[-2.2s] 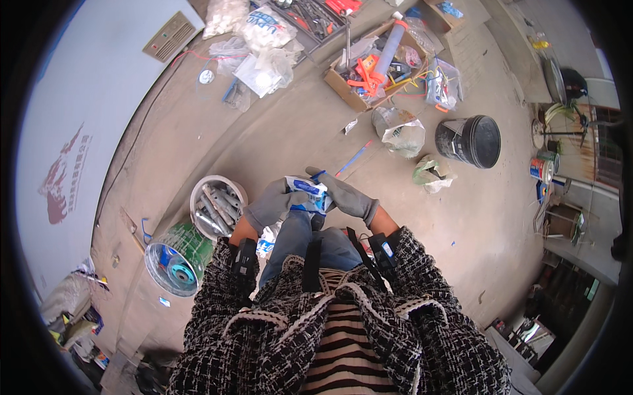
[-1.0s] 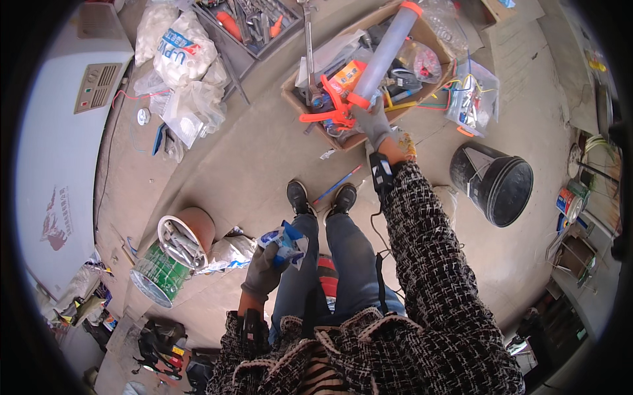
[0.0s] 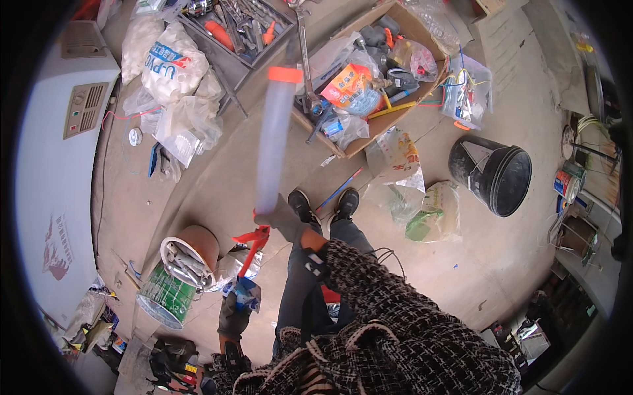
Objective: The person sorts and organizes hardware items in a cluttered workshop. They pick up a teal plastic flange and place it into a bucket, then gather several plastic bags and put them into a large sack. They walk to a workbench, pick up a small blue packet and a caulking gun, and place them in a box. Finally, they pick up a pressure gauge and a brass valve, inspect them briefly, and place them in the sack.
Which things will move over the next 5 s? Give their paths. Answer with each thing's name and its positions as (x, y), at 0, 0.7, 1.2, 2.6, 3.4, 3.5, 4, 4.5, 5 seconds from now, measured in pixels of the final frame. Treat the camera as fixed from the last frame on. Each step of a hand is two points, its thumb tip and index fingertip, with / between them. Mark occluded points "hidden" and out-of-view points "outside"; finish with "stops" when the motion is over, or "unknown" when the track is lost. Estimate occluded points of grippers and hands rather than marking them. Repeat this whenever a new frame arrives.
blue and white plastic packet: (244, 293) (256, 284) (260, 280) (259, 276) (259, 279) (261, 277) (253, 281) (244, 267) (253, 263)
translucent plastic bag: (333, 57) (338, 55) (362, 87) (253, 176) stops
orange packet: (352, 90) (352, 90) hidden (379, 122) (215, 201) stops
long steel wrench: (305, 59) (305, 59) (305, 59) (305, 59) (322, 68) (322, 64) (222, 28) stops
left hand: (236, 295)/(247, 286) (246, 287)/(254, 279) (266, 291)/(255, 280) (265, 286)/(257, 275) (260, 287)/(255, 273) (267, 287)/(258, 275) (257, 289)/(252, 277) (244, 276)/(245, 264) (243, 268)/(252, 256)
right hand: (256, 218)/(258, 205) (316, 70)/(334, 67) (373, 116)/(367, 123) (382, 127)/(377, 120) (319, 97)/(319, 99) (325, 97)/(325, 99) (245, 55)/(253, 44) (335, 189)/(338, 180) (330, 91)/(332, 80)

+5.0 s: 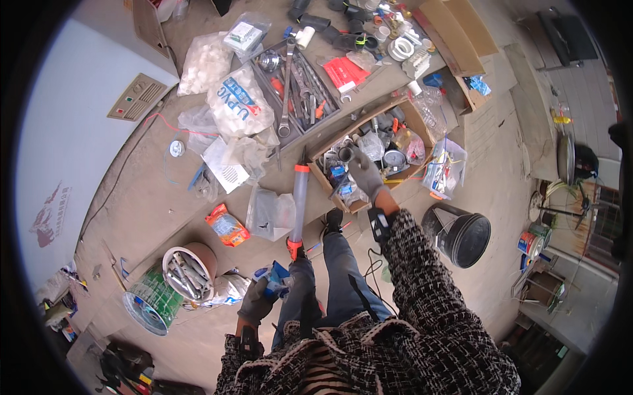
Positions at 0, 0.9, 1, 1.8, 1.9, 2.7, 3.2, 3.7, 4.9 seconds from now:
blue and white plastic packet: (275, 279) (290, 277) (289, 278) (283, 280) (283, 276) (280, 275) (273, 268) (278, 289) (342, 295)
left hand: (267, 283)/(274, 275) (299, 287)/(291, 275) (298, 287)/(290, 276) (295, 291)/(285, 278) (294, 287)/(284, 274) (294, 286)/(283, 271) (277, 279)/(271, 265) (279, 299)/(279, 284) (342, 318)/(333, 299)
right hand: (350, 163)/(351, 154) (340, 105)/(345, 103) (339, 106)/(344, 105) (353, 102)/(350, 106) (354, 118)/(349, 116) (332, 128)/(329, 127) (332, 240)/(322, 232) (295, 293)/(284, 276) (376, 282)/(369, 276)

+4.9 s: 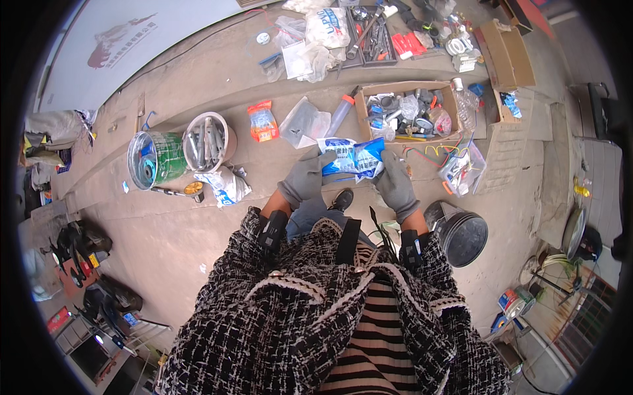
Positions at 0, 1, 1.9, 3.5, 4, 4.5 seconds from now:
blue and white plastic packet: (351, 159) (354, 167) (273, 172) hidden hidden hidden
left hand: (343, 175)/(343, 154) (338, 190)/(342, 174) (264, 174)/(271, 163) (218, 188)/(220, 176) (305, 189)/(308, 173) (345, 156)/(347, 160)
right hand: (382, 172)/(380, 153) (382, 179)/(377, 166) (324, 169)/(317, 158) (326, 191)/(324, 181) (408, 209)/(407, 205) (419, 197)/(417, 192)

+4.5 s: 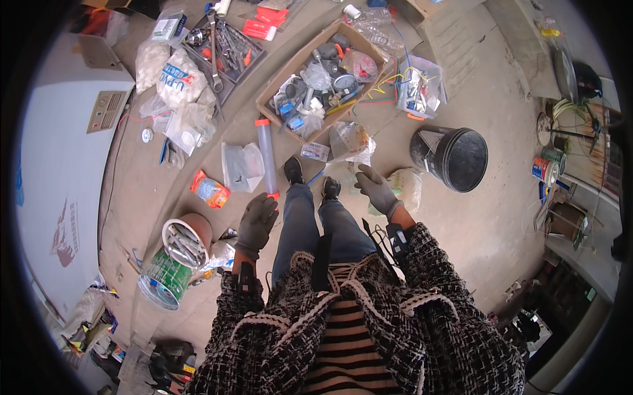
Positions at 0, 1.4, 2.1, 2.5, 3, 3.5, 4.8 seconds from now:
pressure gauge with brass valve: (344, 83) (351, 90) (321, 214) (351, 248) (356, 249) (385, 263) (382, 251)
left hand: (255, 201)/(264, 196) (273, 171)/(279, 151) (309, 206)/(330, 199) (343, 236)/(359, 227) (358, 238)/(368, 231) (388, 254)/(390, 253) (381, 248)/(392, 227)
right hand: (358, 176)/(358, 166) (362, 142)/(361, 124) (328, 258)/(347, 232) (360, 286)/(345, 272) (361, 282)/(345, 276) (372, 293)/(369, 280) (373, 298)/(392, 268)

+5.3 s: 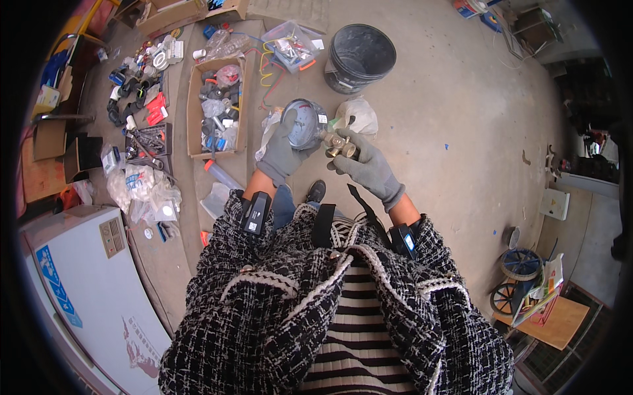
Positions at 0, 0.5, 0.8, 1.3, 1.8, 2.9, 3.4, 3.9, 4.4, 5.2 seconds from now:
pressure gauge with brass valve: (304, 124) (305, 117) (307, 113) (312, 108) (312, 108) (303, 111) (305, 109) (309, 109) (305, 109) (318, 100)
left hand: (291, 112)/(304, 111) (293, 106)/(305, 103) (296, 100)/(309, 96) (296, 93)/(306, 94) (305, 107)/(302, 93) (286, 96)/(305, 94) (288, 97)/(302, 95) (286, 100)/(303, 95) (283, 100)/(302, 96) (301, 104)/(300, 95)
right hand: (338, 160)/(338, 132) (343, 156)/(338, 126) (349, 155)/(340, 121) (359, 157)/(346, 117) (351, 137)/(348, 114) (348, 142)/(346, 115) (350, 146)/(348, 118) (353, 143)/(348, 125) (350, 144)/(341, 131) (363, 133)/(349, 140)

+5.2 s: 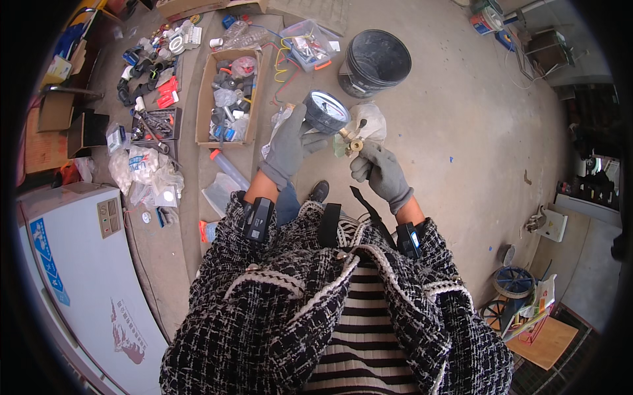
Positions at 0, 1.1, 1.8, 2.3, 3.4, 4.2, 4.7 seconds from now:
pressure gauge with brass valve: (325, 112) (339, 100) (337, 105) (319, 94) (334, 100) (348, 100) (347, 101)
left hand: (308, 115)/(309, 104) (335, 129)/(348, 122) (344, 133)/(358, 135) (333, 137)/(342, 133) (328, 128)/(342, 133) (339, 136)/(344, 131) (337, 136)/(346, 133)
right hand: (368, 150)/(353, 155) (380, 150)/(363, 154) (364, 155)/(344, 158) (360, 144)/(353, 144) (350, 152)/(351, 137) (347, 153)/(352, 149) (346, 151)/(348, 145)

